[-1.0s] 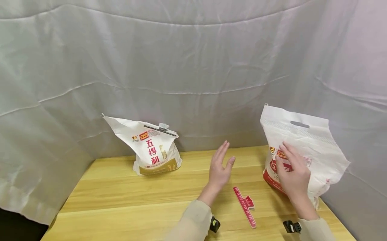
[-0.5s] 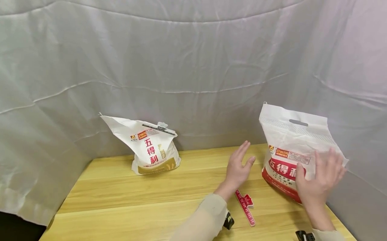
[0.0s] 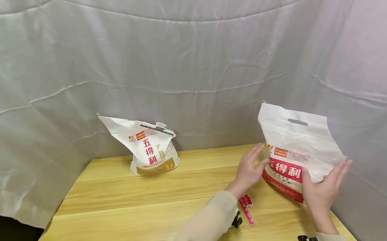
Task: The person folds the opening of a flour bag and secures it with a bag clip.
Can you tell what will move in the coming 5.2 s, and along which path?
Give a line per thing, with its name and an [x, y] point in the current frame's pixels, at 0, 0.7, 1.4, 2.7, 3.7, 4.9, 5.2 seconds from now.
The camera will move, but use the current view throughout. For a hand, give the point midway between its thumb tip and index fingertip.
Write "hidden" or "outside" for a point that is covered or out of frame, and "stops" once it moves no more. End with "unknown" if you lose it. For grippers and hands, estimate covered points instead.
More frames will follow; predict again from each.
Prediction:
white flour bag with red label: [298, 155] [297, 155] [289, 154] [241, 141] [212, 136] [203, 136] [203, 136]
left hand: [266, 151] [274, 152] [268, 152] [227, 148] [202, 146] [192, 145] [188, 140]
right hand: [325, 164] [318, 169] [310, 167] [261, 145] [233, 137] [227, 136] [230, 134]

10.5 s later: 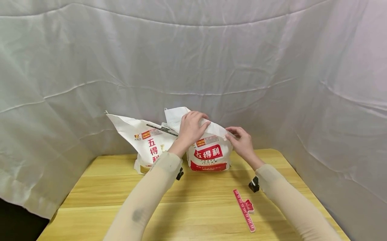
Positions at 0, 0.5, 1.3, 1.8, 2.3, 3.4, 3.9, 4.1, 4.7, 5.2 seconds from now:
right hand: [227, 132] [228, 132] [227, 132] [232, 132] [239, 139] [244, 172] [246, 190] [246, 196] [248, 203] [248, 203]

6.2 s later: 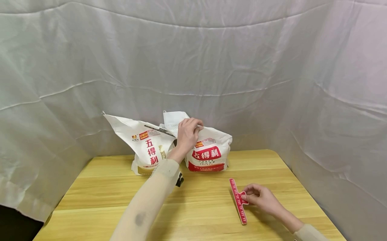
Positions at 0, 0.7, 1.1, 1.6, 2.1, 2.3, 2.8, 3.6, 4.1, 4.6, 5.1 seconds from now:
pink bag clip: [239, 200] [234, 177] [235, 164] [235, 150] [234, 140] [234, 138] [229, 131] [220, 124] [219, 126] [217, 129] [216, 130]
right hand: [243, 195] [240, 175] [242, 163] [242, 150] [241, 141] [240, 137] [236, 130] [227, 124] [225, 125] [222, 128] [221, 129]

